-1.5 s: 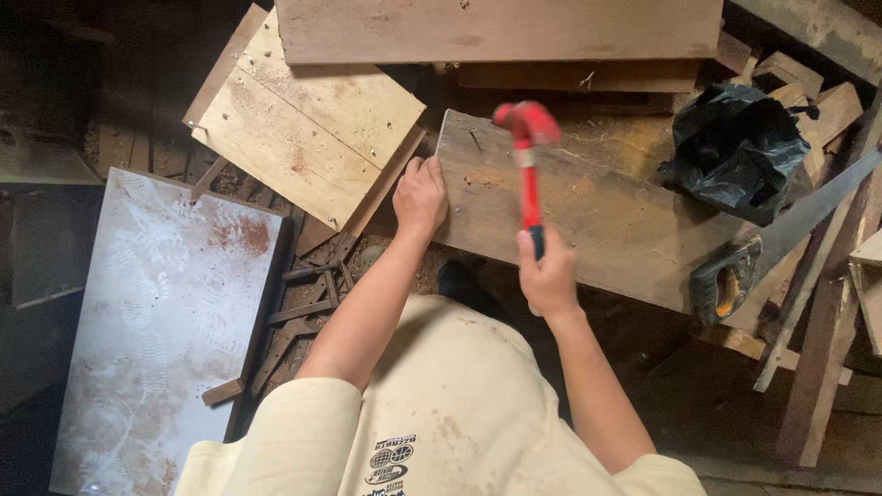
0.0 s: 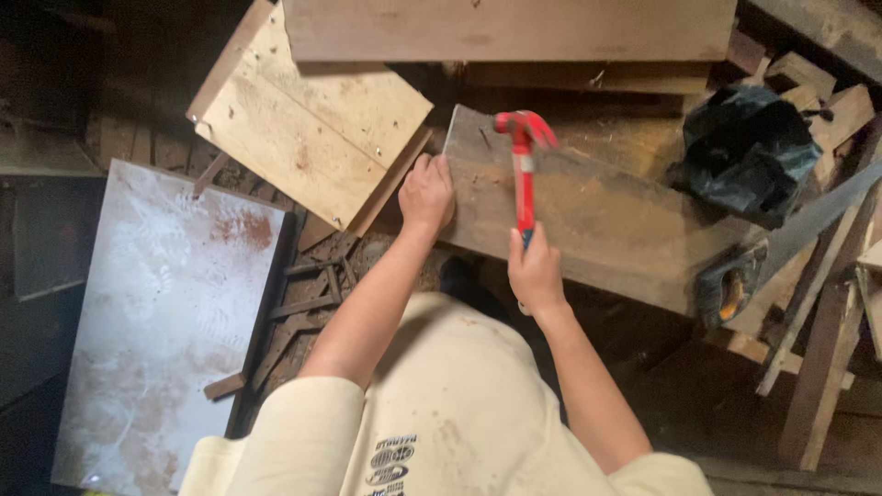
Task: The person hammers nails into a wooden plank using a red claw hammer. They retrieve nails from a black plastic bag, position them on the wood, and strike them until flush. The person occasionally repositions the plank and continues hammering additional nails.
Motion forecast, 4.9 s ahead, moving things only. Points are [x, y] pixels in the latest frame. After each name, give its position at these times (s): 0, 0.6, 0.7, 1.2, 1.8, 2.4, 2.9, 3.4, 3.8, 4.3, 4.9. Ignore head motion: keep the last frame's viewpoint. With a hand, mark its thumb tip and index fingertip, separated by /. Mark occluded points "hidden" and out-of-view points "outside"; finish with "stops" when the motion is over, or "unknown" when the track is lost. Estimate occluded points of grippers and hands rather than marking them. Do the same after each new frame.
red claw hammer: [524, 193] [802, 301] [780, 320] [541, 193] [529, 181] [607, 191] [592, 173] [616, 175] [589, 148] [582, 139] [590, 126]
right hand: [513, 236]/[520, 235] [722, 312]/[703, 259] [601, 261]/[602, 239] [532, 227]/[537, 229] [523, 222]/[528, 227] [645, 203]/[640, 178] [612, 173]/[612, 150] [637, 173]/[633, 150] [616, 157]/[623, 132] [608, 146]/[614, 120] [618, 139]/[613, 104]

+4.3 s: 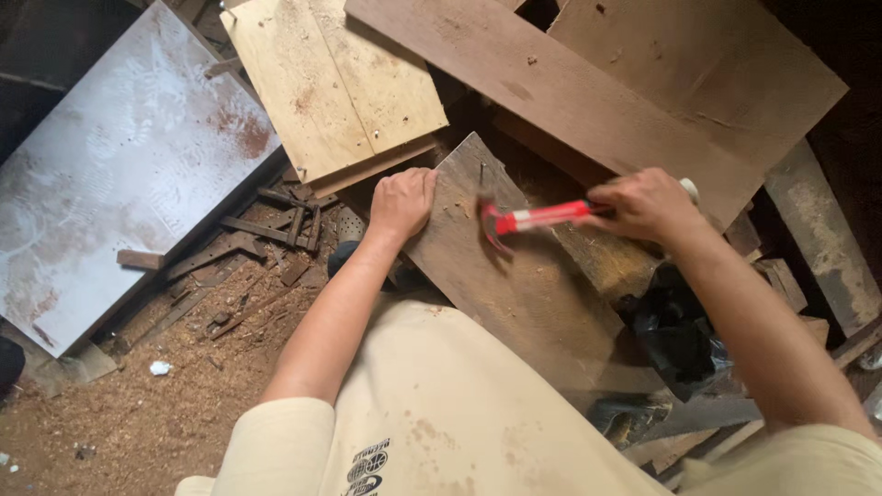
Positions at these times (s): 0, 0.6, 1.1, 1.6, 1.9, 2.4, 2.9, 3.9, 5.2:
red claw hammer: [562, 212] [574, 205] [557, 194] [524, 239] [479, 264] [422, 242] [510, 298] [516, 314] [517, 256]
left hand: [435, 170]/[432, 177] [434, 169]/[432, 174] [425, 163]/[422, 168] [428, 171]/[428, 175] [430, 185]/[434, 162] [432, 182]/[439, 154] [425, 183]/[437, 151] [421, 188]/[430, 160] [387, 270]/[356, 203]
right hand: [580, 231]/[597, 211] [590, 230]/[602, 196] [573, 217]/[596, 189] [512, 272]/[522, 256] [462, 286]/[455, 270] [413, 261]/[402, 252] [496, 306]/[480, 292] [500, 321]/[486, 314] [498, 269]/[493, 277]

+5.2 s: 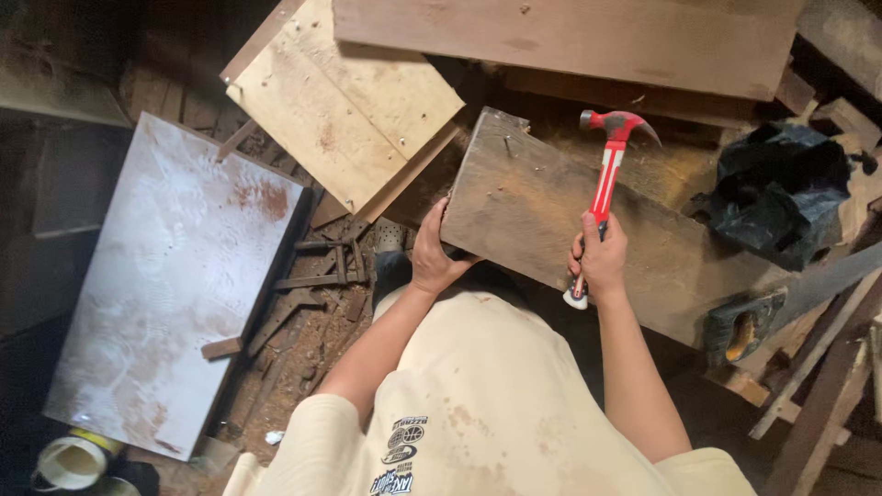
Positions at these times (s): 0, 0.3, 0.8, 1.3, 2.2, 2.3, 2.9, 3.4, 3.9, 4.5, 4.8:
red claw hammer: [602, 196] [592, 198] [578, 201] [576, 207] [549, 217] [539, 217] [537, 216] [555, 223] [553, 224] [542, 214] [754, 297]
left hand: [482, 256]/[438, 204] [477, 252]/[443, 209] [485, 257]/[447, 220] [494, 255]/[447, 218] [479, 173]/[469, 146] [481, 174]/[471, 147] [482, 169]/[473, 144] [477, 168]/[467, 137] [483, 175]/[469, 140] [473, 165]/[469, 140] [472, 164]/[471, 139]
right hand: [588, 214]/[584, 225] [578, 218]/[577, 233] [559, 225]/[562, 230] [557, 230]/[562, 235] [533, 245]/[551, 228] [523, 242]/[534, 233] [524, 245]/[540, 232] [541, 250]/[548, 234] [541, 250]/[548, 236] [533, 244]/[535, 240] [645, 286]/[641, 265]

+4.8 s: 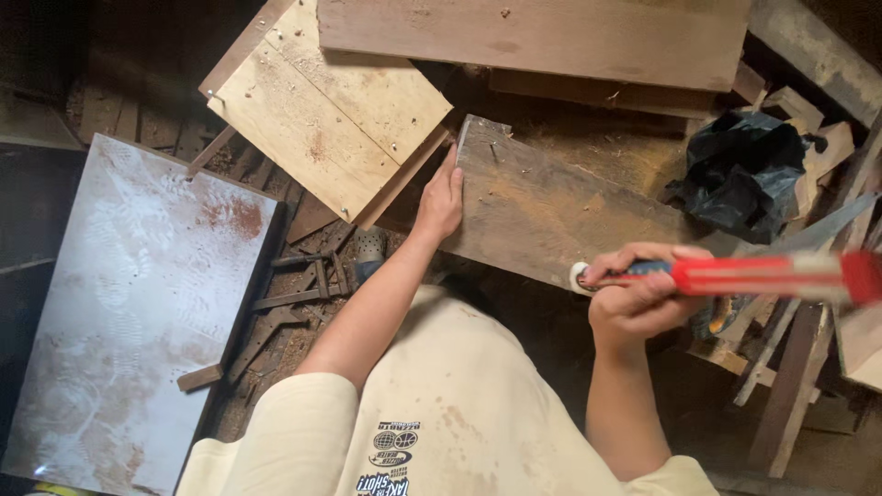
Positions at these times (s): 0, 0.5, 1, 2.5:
red claw hammer: [751, 276] [535, 218] [790, 299] [593, 212]
right hand: [650, 275]/[642, 254] [526, 248]/[532, 243] [718, 301]/[714, 270] [557, 247]/[556, 246]

